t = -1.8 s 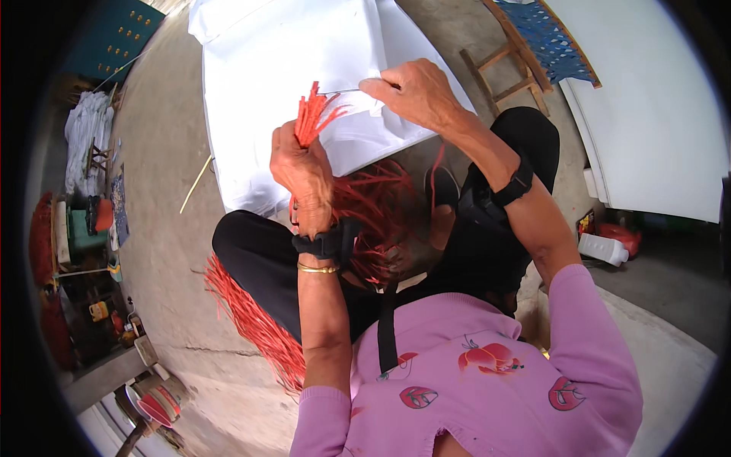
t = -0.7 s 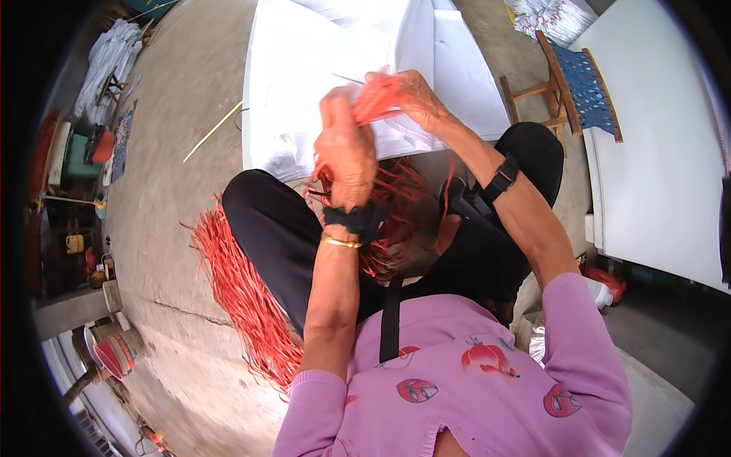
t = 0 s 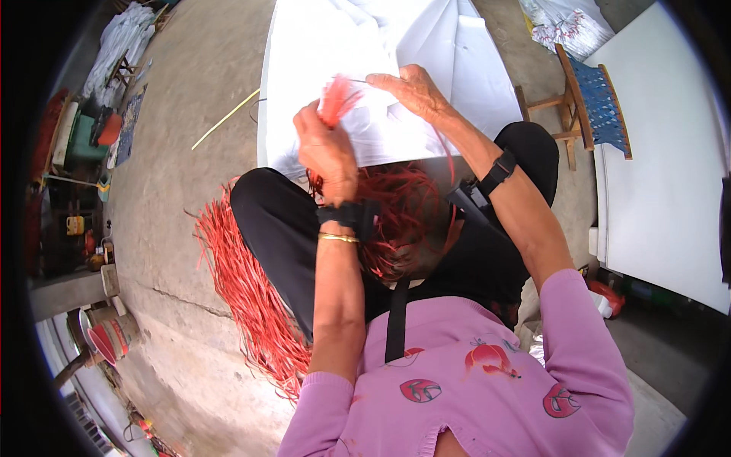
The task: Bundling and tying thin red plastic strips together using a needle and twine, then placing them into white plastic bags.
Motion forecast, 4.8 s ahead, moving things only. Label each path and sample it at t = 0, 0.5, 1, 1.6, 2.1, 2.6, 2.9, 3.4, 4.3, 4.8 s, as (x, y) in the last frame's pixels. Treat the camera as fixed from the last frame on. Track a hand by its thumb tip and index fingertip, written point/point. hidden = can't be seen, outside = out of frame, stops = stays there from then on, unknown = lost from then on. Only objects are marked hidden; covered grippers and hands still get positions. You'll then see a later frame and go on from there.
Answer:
bundle of red plastic strips: (332, 109) (393, 101) (310, 109) (347, 115) (319, 112) (356, 69) (330, 106) (326, 105) (339, 55) (317, 68)
large metal needle: (356, 80) (350, 89) (351, 86) (352, 83) (359, 97) (357, 85) (356, 78) (371, 89) (377, 84) (380, 82)
white woven plastic bag: (343, 48) (343, 48) (357, 52) (359, 47) (357, 51) (388, 41) (367, 42) (364, 41) (375, 34) outside
single red plastic strip: (445, 151) (458, 169) (460, 162) (449, 169) (464, 97) (456, 158) (449, 144) (474, 93) (427, 88) (392, 76)
left hand: (330, 116)/(322, 105) (375, 108)/(379, 96) (319, 114)/(314, 114) (368, 110)/(354, 99) (343, 118)/(336, 107) (371, 83)/(367, 73) (367, 102)/(353, 92) (357, 107)/(348, 102) (358, 71)/(360, 61) (323, 33)/(336, 47)
right hand: (373, 83)/(399, 99) (371, 74)/(398, 103) (369, 100)/(409, 100) (367, 84)/(405, 97) (385, 95)/(411, 99) (377, 90)/(401, 90) (381, 79)/(410, 90) (394, 85)/(421, 91) (428, 34)/(422, 40) (391, 93)/(400, 96)

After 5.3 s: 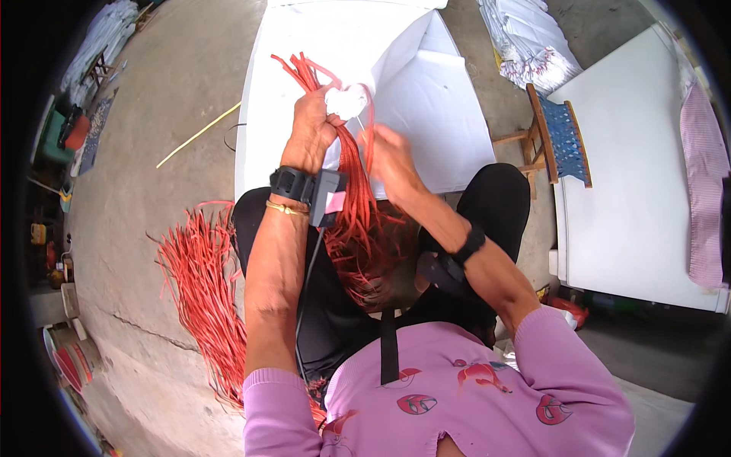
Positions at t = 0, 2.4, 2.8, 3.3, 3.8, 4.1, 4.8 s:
bundle of red plastic strips: (315, 89) (308, 109) (320, 108) (310, 108) (304, 120) (310, 118) (347, 119)
large metal needle: (362, 126) (376, 128) (371, 145) (368, 159) (407, 116) (381, 138) (399, 109)
white woven plastic bag: (343, 46) hidden hidden hidden (375, 33) stops
single red plastic strip: (370, 114) hidden hidden hidden (363, 20) stops
single red plastic strip: hidden hidden (366, 186) (366, 188) (399, 137) (354, 136) (364, 185)
left hand: (325, 81)/(330, 80) (332, 98)/(343, 104) (342, 101)/(356, 108) (330, 99)/(344, 105) (325, 115)/(334, 121) (335, 110)/(345, 111) (376, 125)/(376, 131)
right hand: (373, 140)/(368, 154) (371, 146)/(369, 151) (361, 163)/(360, 171) (365, 175)/(366, 182) (400, 133)/(401, 144) (377, 156)/(380, 168) (413, 114)/(408, 136)

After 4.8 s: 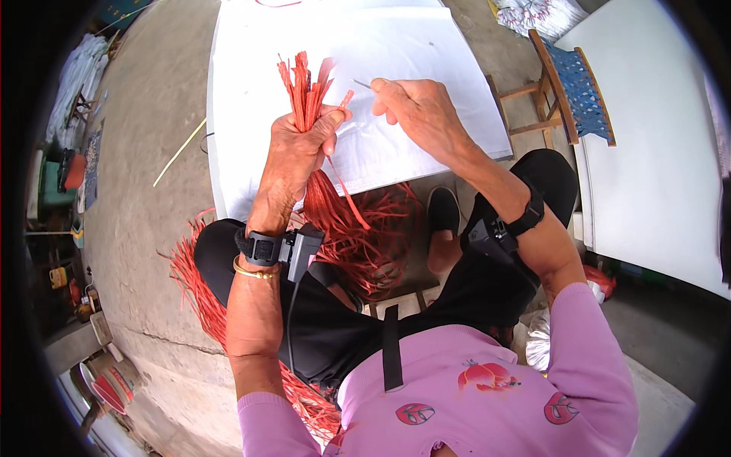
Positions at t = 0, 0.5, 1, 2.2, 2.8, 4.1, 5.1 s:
bundle of red plastic strips: (305, 110) (305, 109) (274, 116) (416, 153) (391, 137) (346, 120) (356, 143)
large metal needle: (364, 85) (357, 100) hidden (453, 125) (471, 83) (412, 94) (422, 127)
white woven plastic bag: (354, 69) (354, 69) (354, 69) (345, 96) (351, 58) (328, 53) (331, 64)
single red plastic strip: (340, 183) (343, 184) (352, 174) (541, 155) (473, 176) (525, 157) (482, 184)
left hand: (340, 109)/(345, 116) (340, 108)/(345, 113) (302, 103)/(316, 101) (421, 168)/(416, 152) (397, 139)/(389, 126) (383, 113)/(380, 124) (359, 148)/(363, 140)
right hand: (380, 89)/(384, 114) (375, 109)/(380, 121) (364, 122)/(368, 129) (468, 128)/(485, 130) (492, 108)/(499, 108) (446, 110)/(460, 118) (446, 125)/(469, 132)

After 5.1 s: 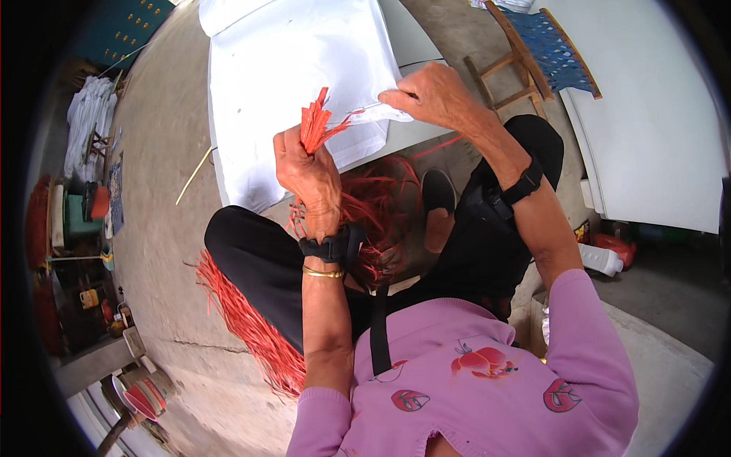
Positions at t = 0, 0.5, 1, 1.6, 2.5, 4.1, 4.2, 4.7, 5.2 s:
bundle of red plastic strips: (313, 130) (325, 131) (340, 119) (324, 111) (273, 149) (294, 126) (278, 137) (262, 155) (272, 121)
large metal needle: (368, 106) (323, 96) (296, 104) (280, 114) (273, 118) (289, 106) (279, 116) hidden hidden
white woven plastic bag: (295, 74) (280, 82) (276, 81) (275, 78) (289, 69) (295, 62) (301, 59) (293, 67) (292, 63)
single red plastic strip: (436, 146) (457, 119) (437, 118) (418, 120) (413, 109) (424, 100) (416, 93) (410, 80) (422, 102)
left hand: (318, 134)/(317, 127) (314, 143)/(308, 128) (321, 129)/(318, 118) (312, 126)/(307, 117) (279, 148)/(275, 146) (312, 124)/(303, 117) (299, 130)/(295, 124) (292, 148)/(288, 141) (298, 117)/(294, 112)
right hand: (385, 99)/(416, 102) (346, 98)/(378, 114) (316, 98)/(349, 113) (303, 103)/(321, 113) (291, 116)/(332, 110) (305, 98)/(338, 95) (307, 103)/(337, 100) (318, 117)/(338, 111) (304, 113)/(334, 105)

